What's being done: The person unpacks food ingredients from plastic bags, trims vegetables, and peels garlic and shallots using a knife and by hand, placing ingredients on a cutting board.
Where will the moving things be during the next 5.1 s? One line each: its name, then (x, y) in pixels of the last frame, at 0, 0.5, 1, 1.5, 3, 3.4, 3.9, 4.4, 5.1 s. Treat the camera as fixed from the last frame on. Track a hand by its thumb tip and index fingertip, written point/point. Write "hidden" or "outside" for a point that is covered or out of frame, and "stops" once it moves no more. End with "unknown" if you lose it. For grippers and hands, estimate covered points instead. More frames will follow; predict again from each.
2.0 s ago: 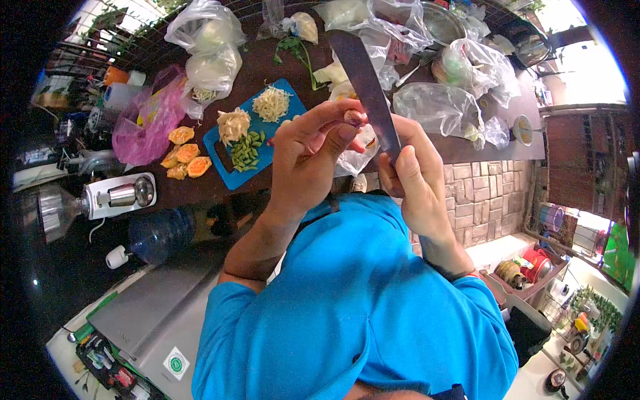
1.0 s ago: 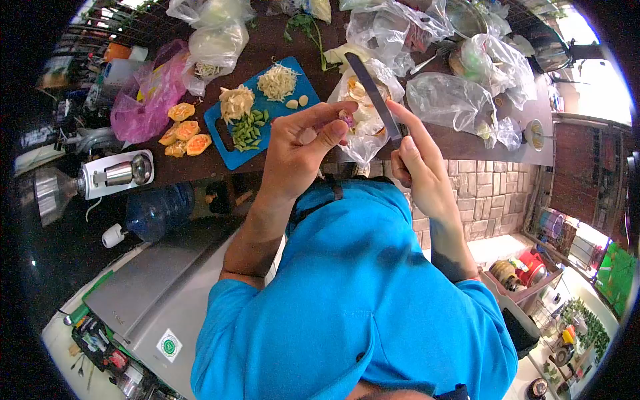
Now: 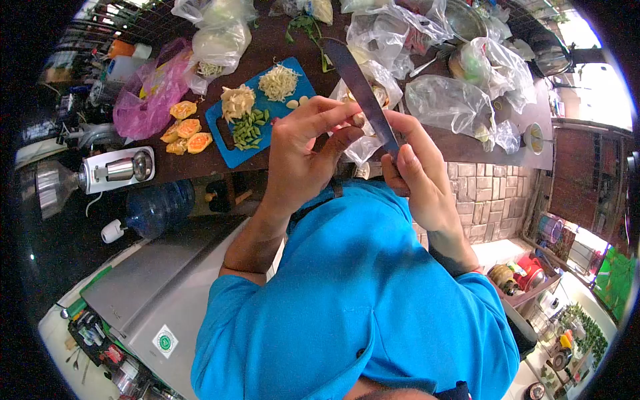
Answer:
large kitchen knife: (370, 106) (359, 106) (379, 102) (386, 84) (365, 81) (373, 85) (382, 78) (357, 77) (376, 81)
small purple shallot: (358, 119) (366, 124) (368, 123) (361, 113) (370, 116) (371, 108) (367, 102) (359, 104) (347, 109)
left hand: (359, 132)/(362, 105) (366, 137)/(371, 111) (368, 135)/(370, 111) (360, 126)/(363, 96) (369, 128)/(365, 99) (369, 121)/(365, 95) (368, 114)/(363, 91) (360, 114)/(356, 89) (338, 112)/(353, 87)
right hand: (404, 143)/(372, 122) (399, 150)/(381, 124) (409, 143)/(387, 122) (414, 131)/(391, 105) (405, 150)/(386, 113) (409, 146)/(394, 105) (408, 129)/(386, 97) (392, 133)/(374, 101) (393, 141)/(376, 102)

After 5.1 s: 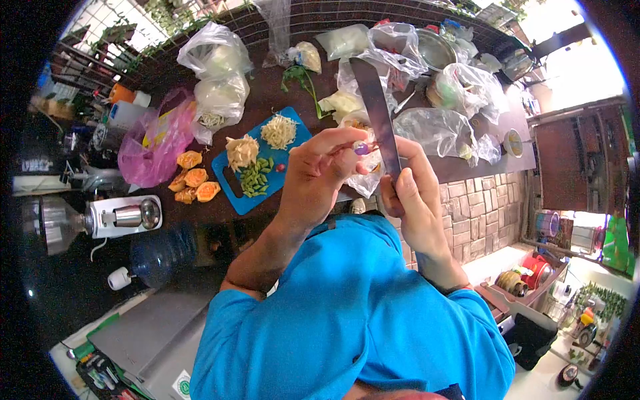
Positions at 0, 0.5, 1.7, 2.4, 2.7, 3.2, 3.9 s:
large kitchen knife: (381, 125) (366, 139) (390, 153) (384, 151) (374, 149) (394, 140) (395, 130)
small purple shallot: (361, 149) (361, 154) hidden (382, 156) (379, 159) (381, 158) (382, 147)
left hand: (355, 153)/(363, 132) (351, 157)/(358, 141) (392, 158)/(358, 111) (385, 162)/(345, 111) (382, 165)/(340, 107) (386, 167)/(348, 107) (387, 154)/(342, 102)
right hand: (400, 169)/(382, 141) (381, 192)/(374, 158) (421, 176)/(401, 151) (413, 178)/(393, 156) (406, 177)/(390, 156) (421, 167)/(392, 153) (422, 159)/(395, 143)

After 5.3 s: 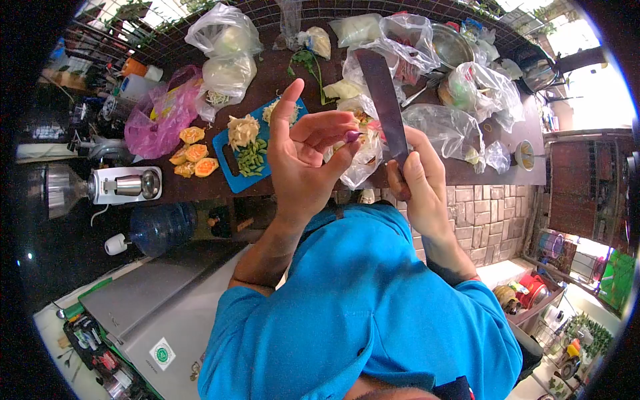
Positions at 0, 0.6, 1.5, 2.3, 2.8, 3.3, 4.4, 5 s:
large kitchen knife: (388, 112) (373, 135) (367, 138) (355, 133) (364, 125) (411, 105) (388, 105) (399, 104)
small purple shallot: (352, 136) (327, 139) hidden hidden (283, 134) stops
small purple shallot: hidden hidden hidden (285, 137) (341, 140) (359, 148) (344, 142) (355, 144)
left hand: (356, 144)/(299, 82) (334, 145)/(313, 116) (283, 146)/(278, 132) (289, 141)/(284, 135) (339, 144)/(335, 130) (356, 153)/(350, 137) (345, 148)/(337, 137) (356, 148)/(348, 143)
right hand: (408, 151)/(383, 127) (392, 151)/(375, 138) (384, 149)/(371, 132) (371, 152)/(360, 135) (378, 163)/(371, 133) (364, 146)/(391, 102) (360, 151)/(379, 111) (361, 148)/(378, 103)

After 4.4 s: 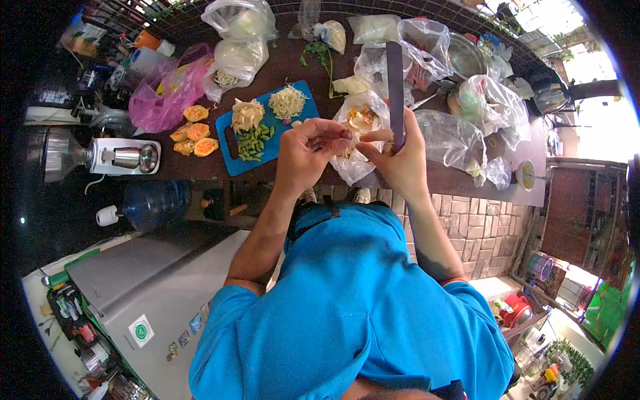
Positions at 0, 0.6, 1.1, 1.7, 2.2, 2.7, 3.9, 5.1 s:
large kitchen knife: (396, 105) (408, 105) (412, 107) (431, 111) (422, 107) (415, 108) (427, 116) (361, 145)
small purple shallot: (348, 136) (359, 139) (362, 138) (370, 136) (368, 140) (364, 142) (380, 150) (367, 139)
left hand: (348, 143)/(341, 131) (358, 144)/(352, 137) (356, 139)/(352, 136) (362, 143)/(360, 139) (363, 147)/(367, 135) (358, 139)/(356, 136) (386, 160)/(387, 136) (358, 149)/(362, 134)
right hand: (362, 147)/(386, 109) (364, 143)/(387, 101) (366, 143)/(391, 100) (373, 143)/(408, 105) (363, 149)/(399, 102) (362, 150)/(392, 103) (380, 151)/(406, 110) (384, 174)/(375, 137)

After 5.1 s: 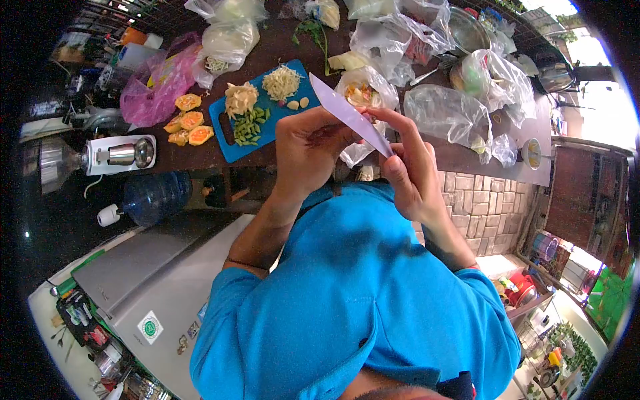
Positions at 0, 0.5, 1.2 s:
large kitchen knife: (359, 124) (356, 123) (370, 98)
right hand: (386, 155)/(375, 115) (381, 155)/(374, 116) (387, 133)/(377, 113)

